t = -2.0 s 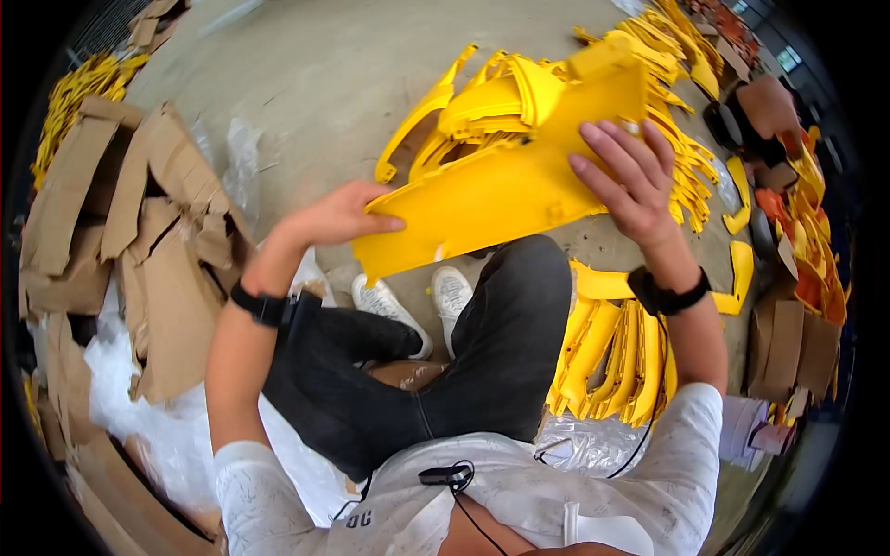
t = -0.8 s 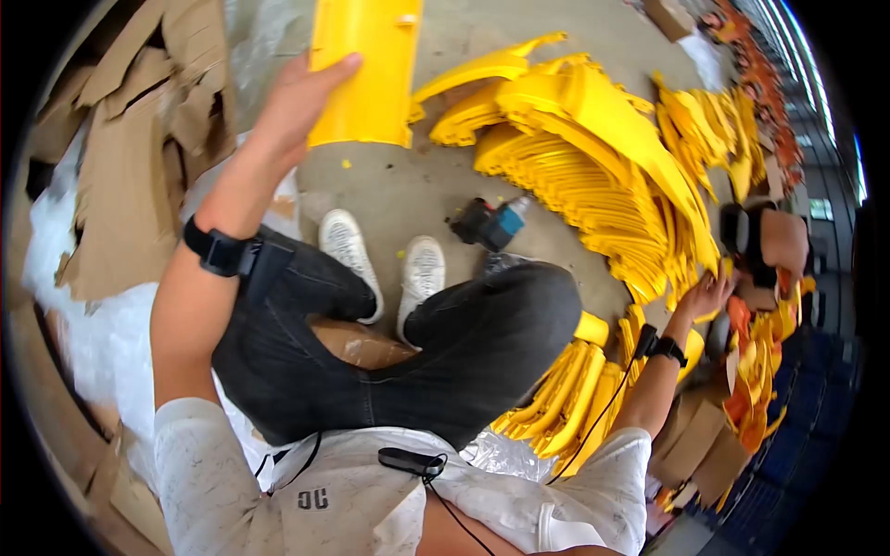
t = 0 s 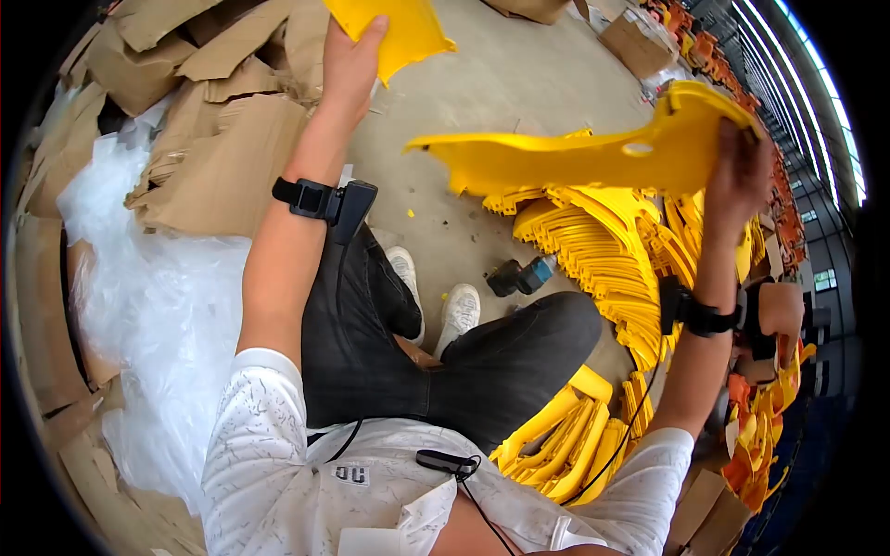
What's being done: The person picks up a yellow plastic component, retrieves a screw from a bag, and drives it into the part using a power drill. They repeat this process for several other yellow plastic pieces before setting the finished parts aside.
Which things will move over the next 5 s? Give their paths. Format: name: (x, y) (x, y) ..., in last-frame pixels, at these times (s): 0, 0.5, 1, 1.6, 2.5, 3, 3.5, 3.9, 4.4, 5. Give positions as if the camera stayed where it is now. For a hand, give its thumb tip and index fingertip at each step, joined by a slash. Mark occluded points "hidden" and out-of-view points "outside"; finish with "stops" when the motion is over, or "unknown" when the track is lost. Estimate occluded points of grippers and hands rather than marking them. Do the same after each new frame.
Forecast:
long curved yellow plastic strip: (394, 25) (520, 45) (519, 99) (517, 117) (524, 129) (449, 45) (460, 50) (446, 50) (447, 59) (438, 66)
yellow plastic panel with round hole: (605, 160) (475, 193) (479, 221) (494, 224) (482, 223) (413, 174) (411, 177) (415, 182) (412, 177) (405, 176)
left hand: (388, 15)/outside (513, 33)/(509, 16) (510, 82)/(516, 69) (516, 123)/(498, 83) (526, 142)/(528, 116) (463, 101)/(459, 80) (466, 100)/(463, 75) (457, 96)/(453, 74) stops
right hand: (727, 120)/(736, 117) (557, 121)/(567, 108) (544, 140)/(551, 127) (546, 140)/(551, 130) (550, 141)/(547, 139) (608, 315)/(608, 315) (545, 359)/(548, 358) stops

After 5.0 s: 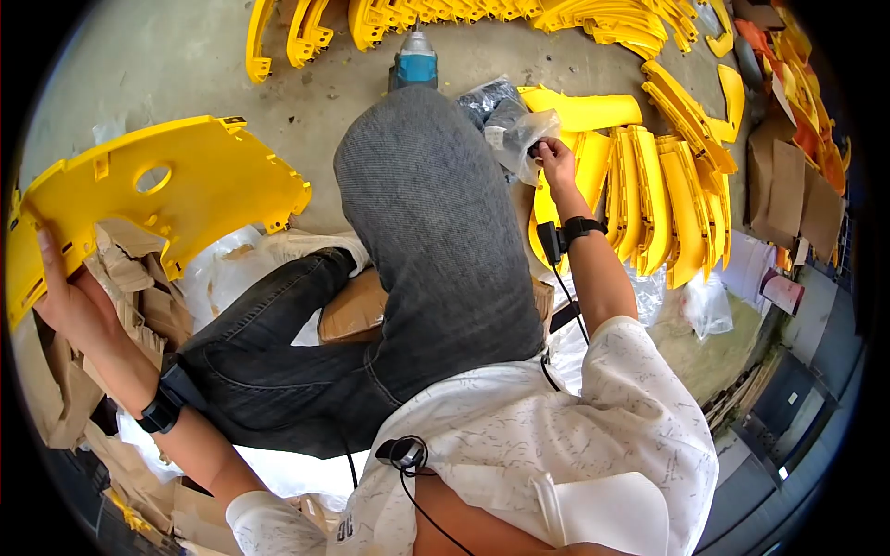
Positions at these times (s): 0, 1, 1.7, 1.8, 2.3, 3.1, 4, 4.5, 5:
long curved yellow plastic strip: (22, 271) (28, 261) (44, 259) (45, 260) (52, 252) hidden hidden hidden (35, 264)
yellow plastic panel with round hole: (188, 183) (179, 181) (187, 178) (188, 180) (186, 177) (174, 173) (172, 172) (172, 171) (189, 172)
small black screw: (535, 150) (419, 17) (418, 14) (416, 15) (417, 14) (418, 16) (418, 13) (418, 14) hidden
left hand: (46, 233)/(38, 219) (47, 241)/(39, 228) (47, 256)/(43, 233) (47, 258)/(42, 233) (46, 249)/(41, 225) unknown
right hand: (540, 142)/(538, 138) outside outside (418, 1)/outside (420, 4)/(409, 1) (419, 5)/(412, 4) (420, 5)/(412, 4) (420, 8)/(413, 7) (422, 101)/(424, 69)

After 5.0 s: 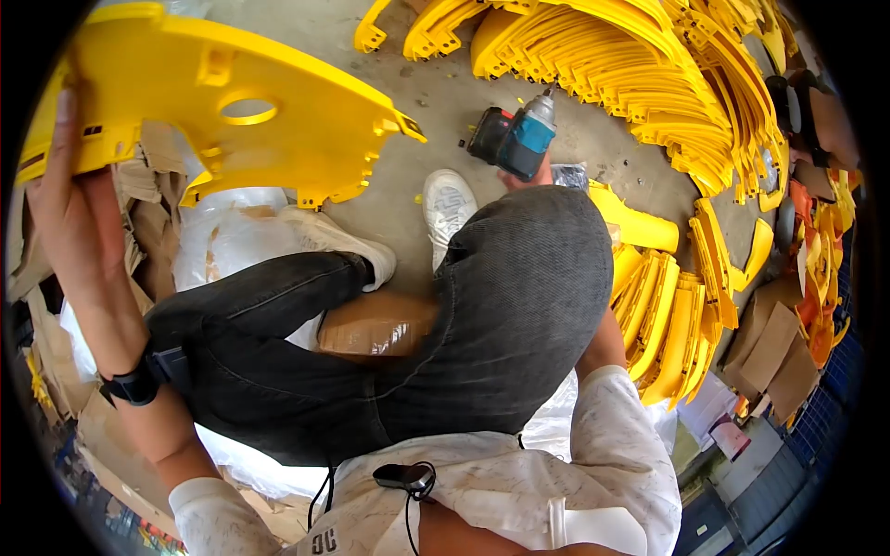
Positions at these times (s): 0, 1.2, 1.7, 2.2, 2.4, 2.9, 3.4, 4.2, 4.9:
long curved yellow plastic strip: hidden hidden (26, 305) (39, 304) (49, 267) (39, 282) hidden hidden hidden
yellow plastic panel with round hole: (275, 125) (211, 360) (199, 424) (204, 426) (214, 403) (215, 416) (207, 411) stops
blue cordless power drill: (520, 139) (701, 554) outside outside outside outside outside outside (678, 551)
small black screw: hidden hidden (125, 390) (142, 374) (142, 364) (167, 361) (136, 390) (126, 381) (172, 231)
left hand: (65, 112)/(76, 78) (52, 255)/(55, 163) (69, 376)/(43, 253) (75, 370)/(48, 254) (103, 321)/(84, 266) (101, 355)/(53, 246) (87, 388)/(38, 289) (83, 393)/(35, 298) (82, 382)/(36, 284)
right hand: (514, 161)/(531, 131) outside/(766, 511) outside outside/(504, 541) outside/(505, 534) outside/(517, 551) outside outside (483, 528)/(474, 508)

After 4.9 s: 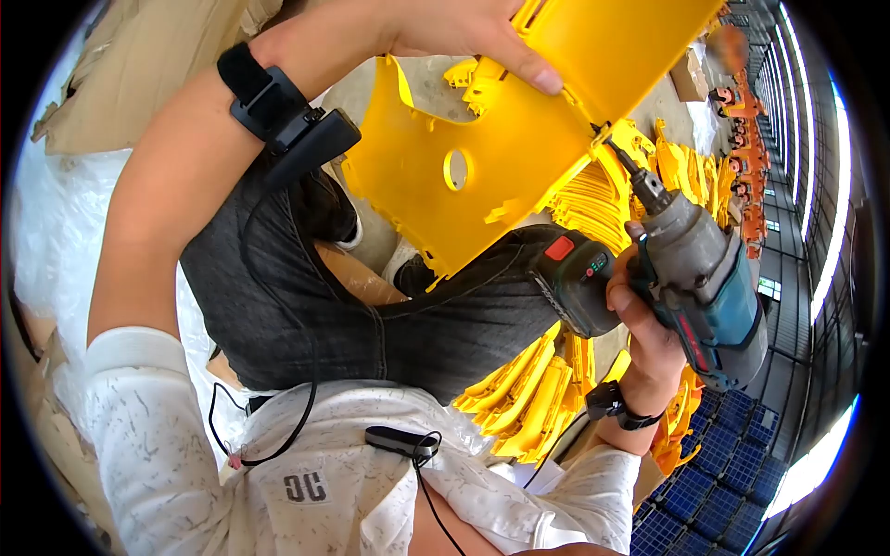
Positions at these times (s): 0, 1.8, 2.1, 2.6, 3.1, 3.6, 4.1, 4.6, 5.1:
long curved yellow plastic strip: (623, 39) hidden hidden hidden outside outside outside outside outside
yellow plastic panel with round hole: (439, 181) (495, 76) (520, 88) (468, 71) (405, 60) (396, 54) (404, 57) (410, 58) (417, 57)
blue cordless power drill: (674, 285) (515, 205) stops
left hand: (561, 92)/(596, 68) outside outside outside outside unknown
right hand: (611, 290)/(637, 237) (501, 295)/(501, 294) (497, 287)/(502, 287) (494, 297)/(495, 297) (504, 294)/(500, 292) (506, 293)/(505, 290) (504, 289)/(503, 286) (558, 310)/(561, 307) (515, 250)/(511, 245)

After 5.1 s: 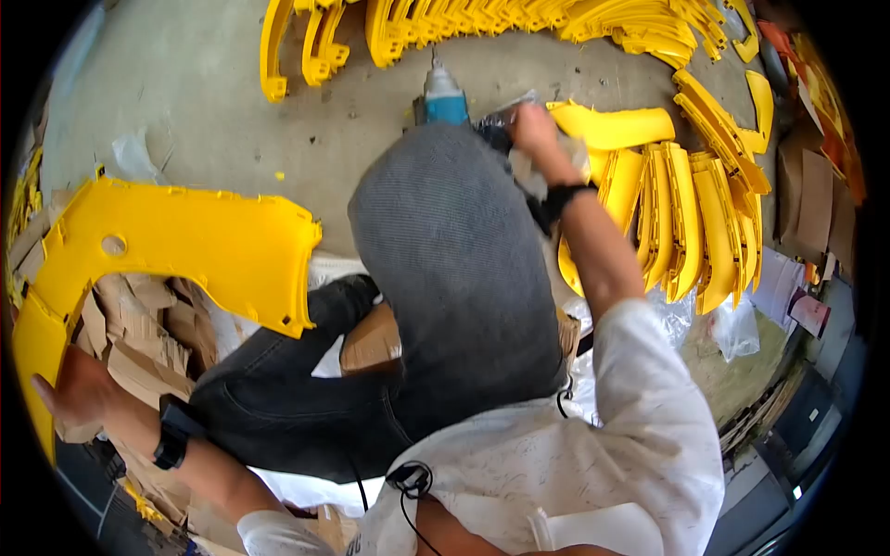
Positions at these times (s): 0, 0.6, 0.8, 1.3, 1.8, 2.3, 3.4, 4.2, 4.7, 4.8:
long curved yellow plastic strip: (38, 354) (33, 362) (34, 360) (41, 367) (41, 365) (46, 351) (66, 340) hidden hidden hidden
yellow plastic panel with round hole: (181, 236) (182, 232) (182, 234) (175, 247) (178, 242) (176, 241) (154, 257) (177, 248) (130, 320) (138, 325)
blue cordless power drill: (442, 101) (442, 101) (442, 101) (442, 101) (442, 101) (442, 101) (442, 101) (443, 115) (546, 75) (608, 50)
right hand: (520, 114)/(513, 113) (562, 179)/(558, 174) (553, 163)/(557, 149) (559, 169)/(564, 169) (556, 170)/(561, 165) (608, 113)/(614, 109) (434, 34)/(427, 35) (447, 139)/(442, 119) (521, 79)/(527, 43) (612, 23)/outside

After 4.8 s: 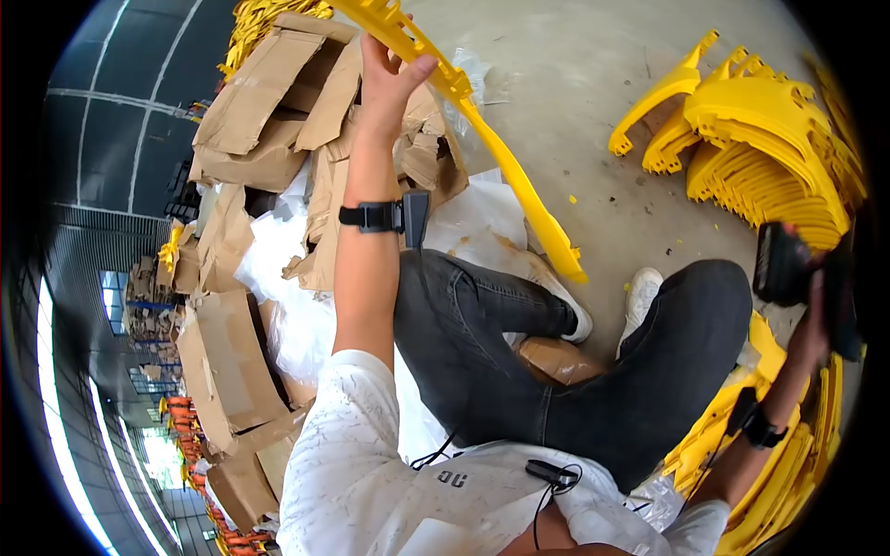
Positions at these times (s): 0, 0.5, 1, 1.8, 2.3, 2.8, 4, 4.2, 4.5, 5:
long curved yellow plastic strip: (375, 21) outside (401, 30) (385, 6) (300, 36) (291, 45) (297, 73) (322, 88) (307, 81) (210, 41)
yellow plastic panel with round hole: (512, 174) (507, 164) (488, 144) (497, 139) (497, 105) (488, 105) (521, 167) (528, 166) (538, 142) (569, 104)
blue cordless power drill: (814, 285) (651, 207) (547, 188) (544, 187) (539, 207) (533, 207) (804, 202) (757, 241) (727, 251) (737, 246)
small black screw: hidden hidden (490, 86) (485, 88) (475, 109) (467, 111) hidden hidden hidden hidden
left hand: (435, 56)/(390, 12) (459, 54)/(396, 15) (454, 46)/(394, 20) (466, 56)/(407, 20) (458, 98)/(398, 38) (445, 99)/(392, 44) (394, 77)/(366, 58) (382, 83)/(378, 65) (369, 77)/(373, 67) (258, 35)/outside
right hand: (822, 273)/(835, 255) (639, 177)/(622, 186) (538, 165)/(530, 174) (534, 166)/(524, 170) (516, 200)/(509, 186) (508, 199)/(502, 185) (799, 181)/(802, 168) (742, 218)/(755, 211) (708, 238)/(722, 237) (763, 277)/(771, 274)

